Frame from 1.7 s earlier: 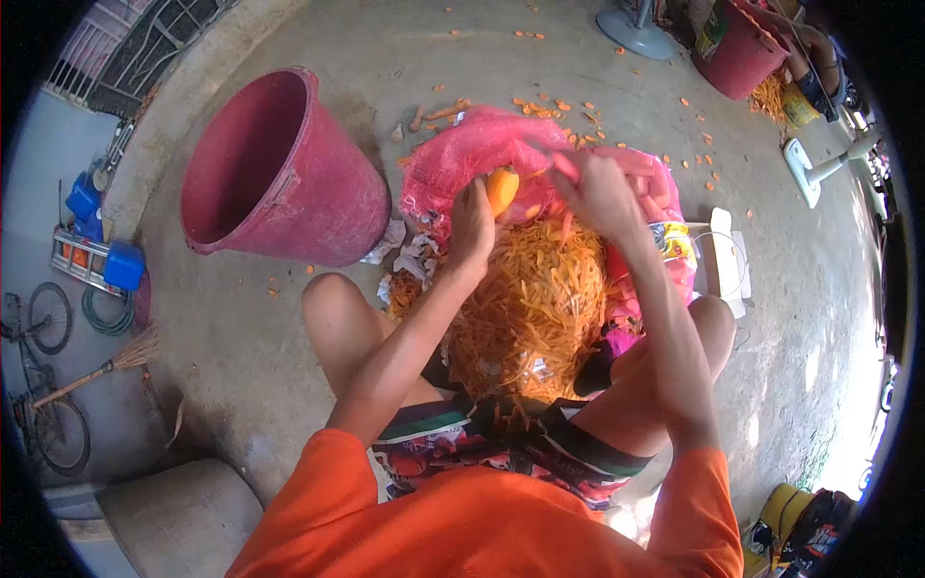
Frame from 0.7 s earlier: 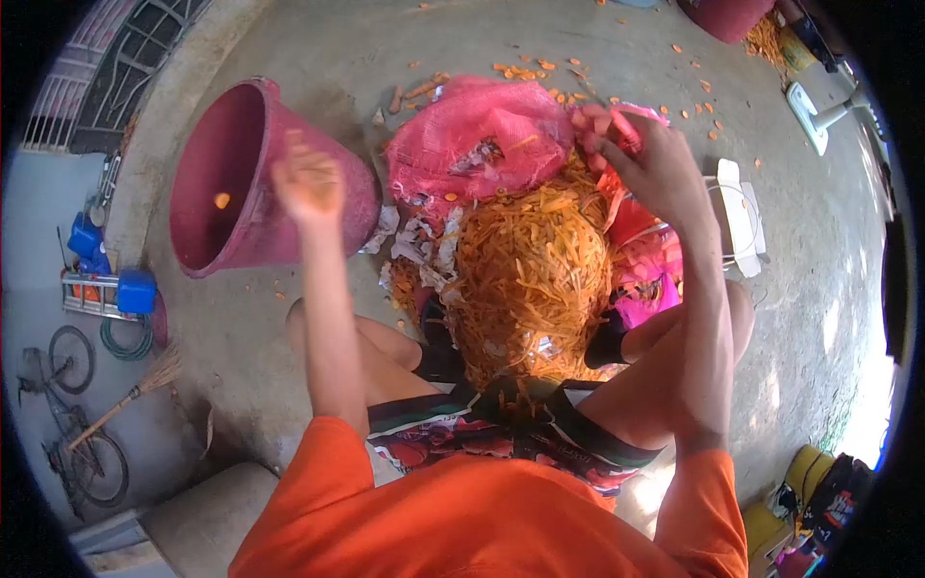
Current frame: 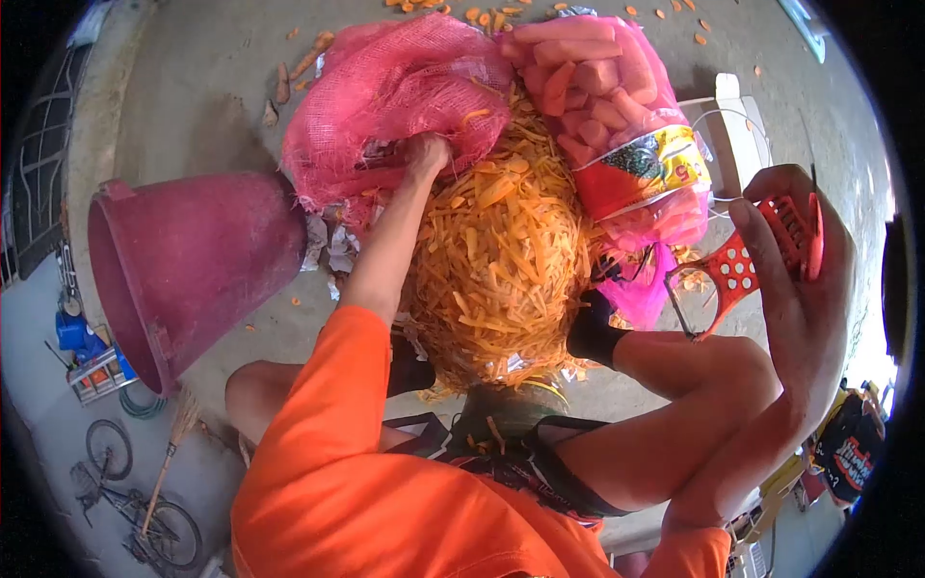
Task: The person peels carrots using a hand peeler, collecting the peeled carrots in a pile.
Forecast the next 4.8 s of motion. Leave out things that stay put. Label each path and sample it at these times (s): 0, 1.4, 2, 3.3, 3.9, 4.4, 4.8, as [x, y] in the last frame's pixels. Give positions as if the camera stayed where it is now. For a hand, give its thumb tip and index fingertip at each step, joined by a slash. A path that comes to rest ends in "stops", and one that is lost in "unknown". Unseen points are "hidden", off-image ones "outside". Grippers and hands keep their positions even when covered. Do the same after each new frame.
medium tapered carrot: hidden [305, 267] [236, 439] [311, 442] [311, 407] [301, 401] [314, 418]
orange hand peeler: [740, 266] [563, 407] [405, 302] [299, 465] [290, 484] [274, 343] [300, 477]
small red-handled knife: [814, 217] [616, 314] [357, 216] [331, 487] [316, 498] [342, 333] [329, 481]
left hand: [442, 146]/[434, 141] [289, 264]/[291, 253] [261, 459]/[232, 420] [239, 419]/[264, 376] [246, 371]/[260, 346] [254, 383]/[272, 344] [221, 374]/[255, 344]
right hand: [739, 217]/[757, 185] [558, 367]/[593, 260] [346, 252]/[394, 223] [257, 462]/[252, 434] [262, 477]/[263, 467] [217, 346]/[229, 291] [280, 465]/[263, 458]

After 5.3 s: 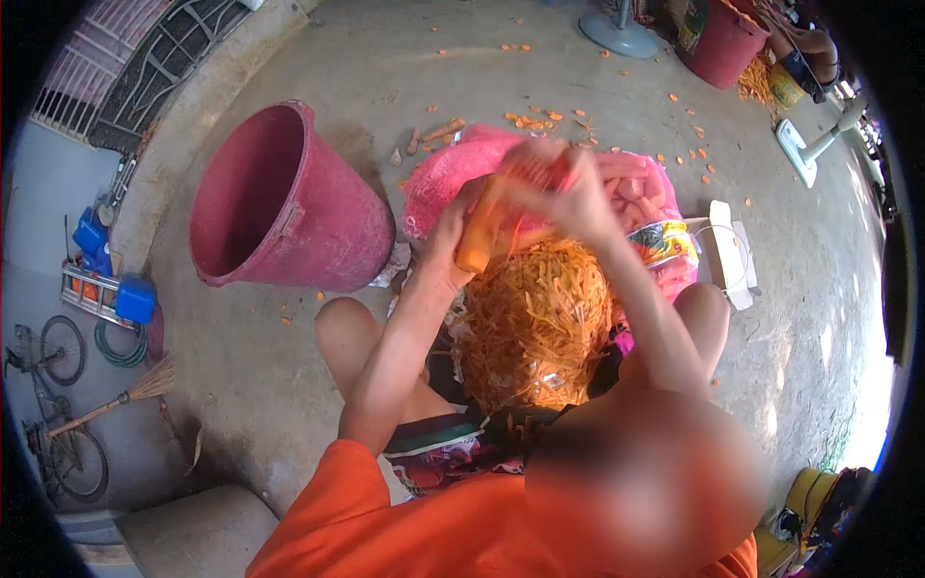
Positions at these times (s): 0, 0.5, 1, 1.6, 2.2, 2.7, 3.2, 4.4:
orange hand peeler: [523, 202] [557, 155] [570, 143] [558, 156] [527, 187] [556, 150] [551, 152] [526, 194]
small red-handled knife: [564, 171] [604, 134] [610, 124] [604, 131] [579, 154] [608, 123] [600, 126] [576, 171]
left hand: [471, 172]/[493, 170] [476, 191]/[498, 191] [485, 195]/[505, 196] [480, 188]/[503, 192] [477, 188]/[497, 186] [471, 188]/[499, 190] [468, 183]/[493, 186] [492, 186]/[519, 185]
right hand: [501, 186]/[514, 169] [539, 145]/[551, 131] [547, 141]/[558, 130] [534, 152]/[538, 145] [515, 170]/[527, 157] [543, 133]/[552, 126] [527, 152]/[536, 137] [509, 196]/[516, 179]

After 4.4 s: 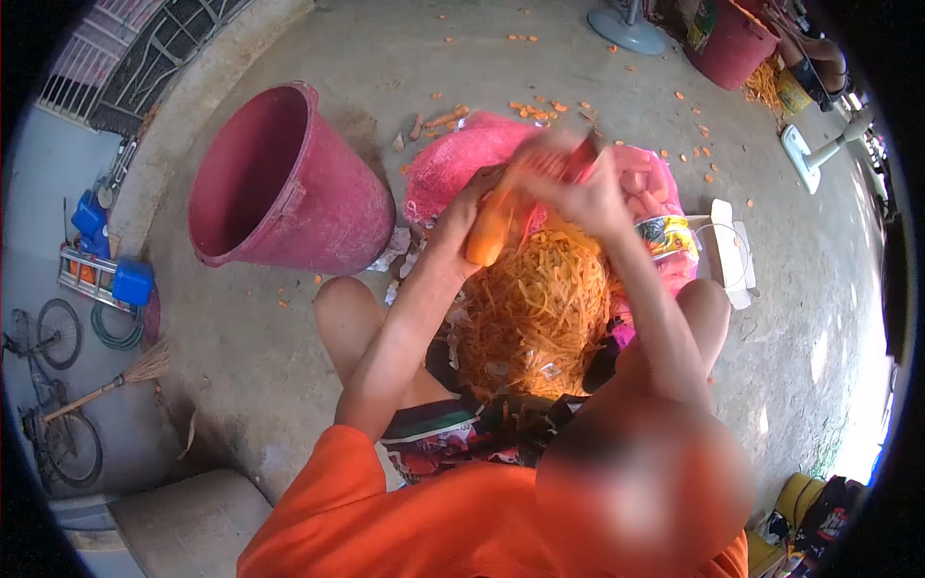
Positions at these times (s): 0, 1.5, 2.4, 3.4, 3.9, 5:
medium tapered carrot: [491, 227] [482, 191] [480, 177] hidden hidden hidden
orange hand peeler: [532, 176] [546, 239] [536, 245] [617, 210] [664, 205] [662, 213]
small red-handled knife: [582, 156] [524, 190] [524, 186] [623, 155] [686, 176] [686, 193]
left hand: [497, 169]/[524, 169] [504, 188]/[493, 192] [485, 183]/[474, 162] [451, 182]/[455, 180] [497, 174]/[494, 173] [473, 163]/[467, 175]
right hand: [515, 177]/[522, 162] [524, 206]/[529, 192] [519, 205]/[521, 190] [607, 173]/[618, 163] [663, 181]/[670, 185] [660, 200]/[671, 190]

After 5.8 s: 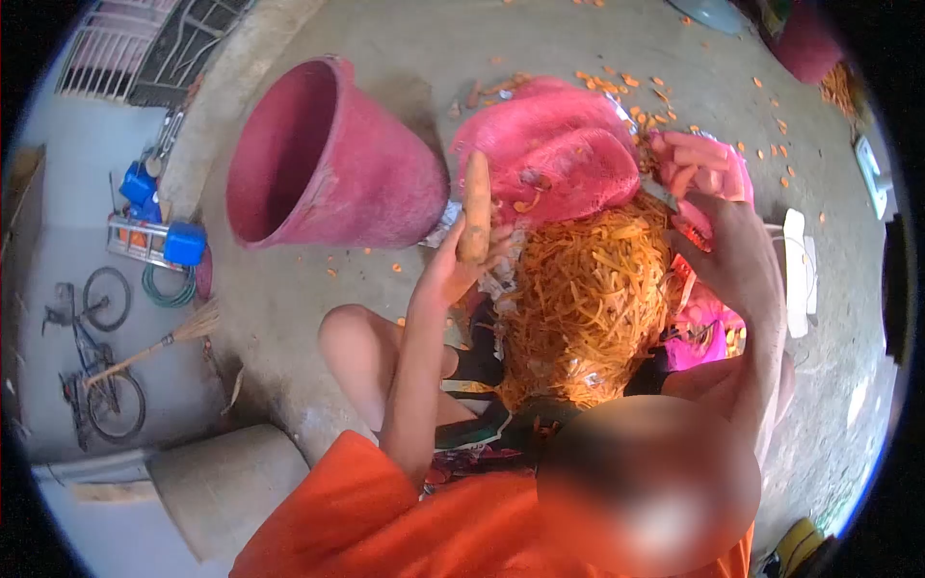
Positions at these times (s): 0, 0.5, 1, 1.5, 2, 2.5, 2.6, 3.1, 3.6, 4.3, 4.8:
large split carrot: [476, 208] [537, 185] [530, 214] [533, 219] [530, 269] [538, 258] [529, 267] [541, 266] [518, 255] [518, 267] [534, 267]
orange hand peeler: [688, 277] [603, 241] [634, 225] [543, 291] [546, 272] [640, 163] [532, 288] [652, 159] [546, 260] [520, 311] [644, 166]
small red-handled knife: [682, 210] [604, 178] [620, 178] [607, 284] [618, 235] [705, 146] [591, 274] [703, 146] [616, 249] [582, 296] [690, 155]
left hand: [460, 206]/[492, 215] [568, 208]/[544, 170] [542, 236]/[535, 190] [521, 161]/[560, 159] [535, 172]/[568, 173] [546, 197]/[576, 199] [546, 188]/[573, 185] [543, 207]/[581, 207] [529, 182]/[568, 187] [540, 184]/[572, 185] [543, 199]/[573, 201]
right hand: [681, 236]/[691, 200] [592, 190]/[605, 181] [619, 181]/[624, 169] [527, 296]/[541, 255] [563, 256]/[567, 222] [612, 167]/[615, 138] [540, 269]/[535, 240] [629, 149]/[640, 129] [532, 254]/[545, 226] [516, 314]/[530, 283] [612, 157]/[628, 147]

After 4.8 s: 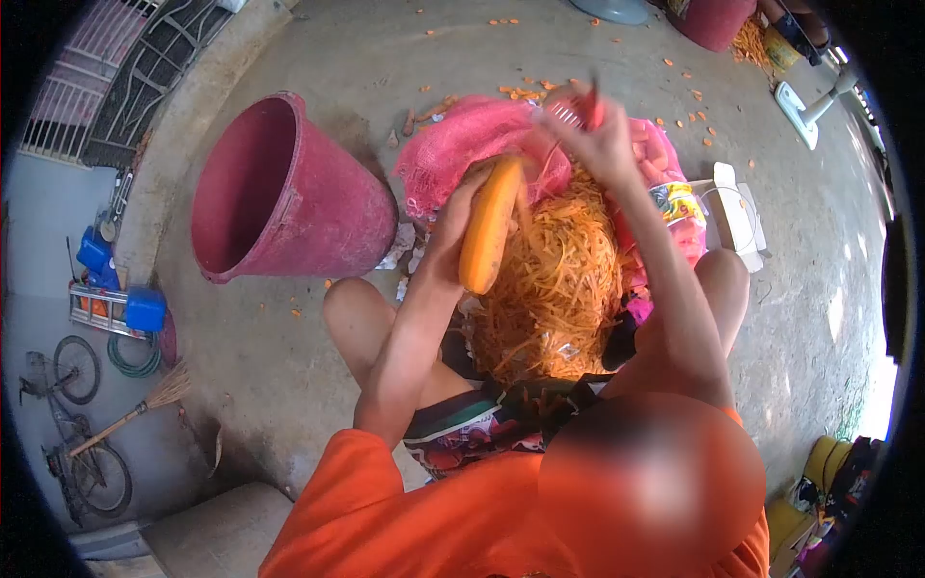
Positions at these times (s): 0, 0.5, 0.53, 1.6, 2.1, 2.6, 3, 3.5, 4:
orange hand peeler: [561, 123] [508, 183] [490, 220] [487, 221] [559, 109] [485, 225] [500, 205] [513, 174] [572, 109]
small red-handled knife: [594, 105] [556, 150] [534, 190] [537, 183] [605, 85] [536, 195] [547, 144] [562, 129] [617, 84]
left hand: [487, 166]/[511, 166] [480, 145]/[512, 146] [480, 151]/[510, 151] [476, 157]/[504, 155] [482, 158]/[512, 161] [483, 160]/[507, 145] [484, 147]/[516, 139] [479, 141]/[510, 135] [484, 169]/[515, 167]
right hand: [534, 121]/[546, 112] [490, 184]/[495, 150] [488, 186]/[493, 153] [481, 200]/[486, 176] [538, 105]/[548, 92] [478, 207]/[482, 181] [490, 188]/[495, 165] [503, 170]/[509, 152] [554, 101]/[560, 94]

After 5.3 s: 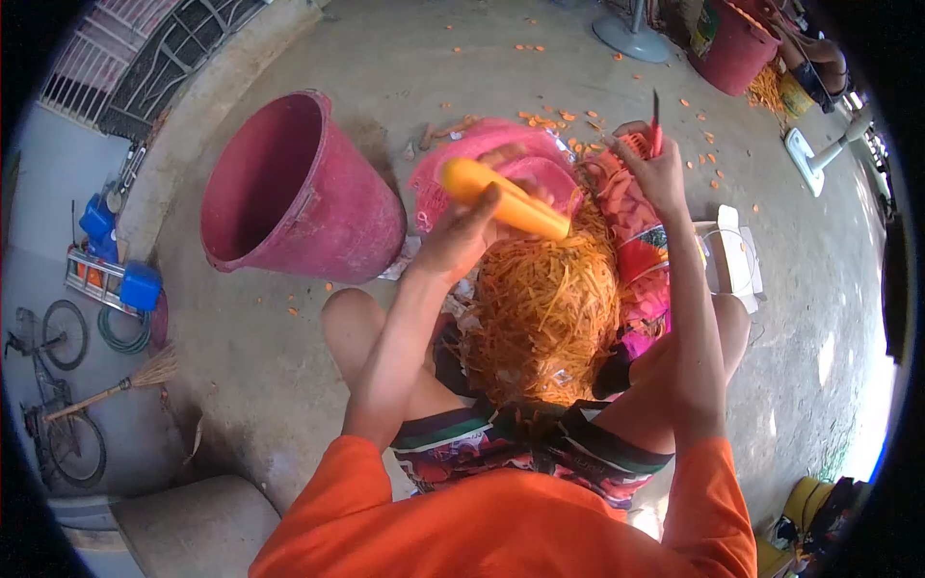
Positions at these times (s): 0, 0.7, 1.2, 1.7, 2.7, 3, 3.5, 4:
large split carrot: [504, 201] [509, 207] [519, 251] [496, 217] [486, 215] [480, 215] [468, 212] [445, 212]
orange hand peeler: [619, 156] [557, 261] [586, 155] [475, 155] [459, 155] [455, 153] [443, 154] [410, 176]
small red-handled knife: [655, 130] [536, 218] [630, 121] [537, 169] [512, 191] [505, 210] [500, 236] [503, 247]
left hand: [484, 183]/[523, 151] [535, 215]/[517, 206] [499, 175]/[539, 207] [472, 158]/[506, 168] [453, 161]/[492, 175] [456, 160]/[487, 167] [448, 164]/[473, 172] [410, 168]/[430, 182]
right hand: [614, 140]/[622, 138] [545, 228]/[541, 206] [593, 133]/[593, 151] [554, 184]/[559, 180] [511, 276]/[533, 205] [502, 281]/[532, 221] [491, 278]/[519, 239] [488, 261]/[515, 250]

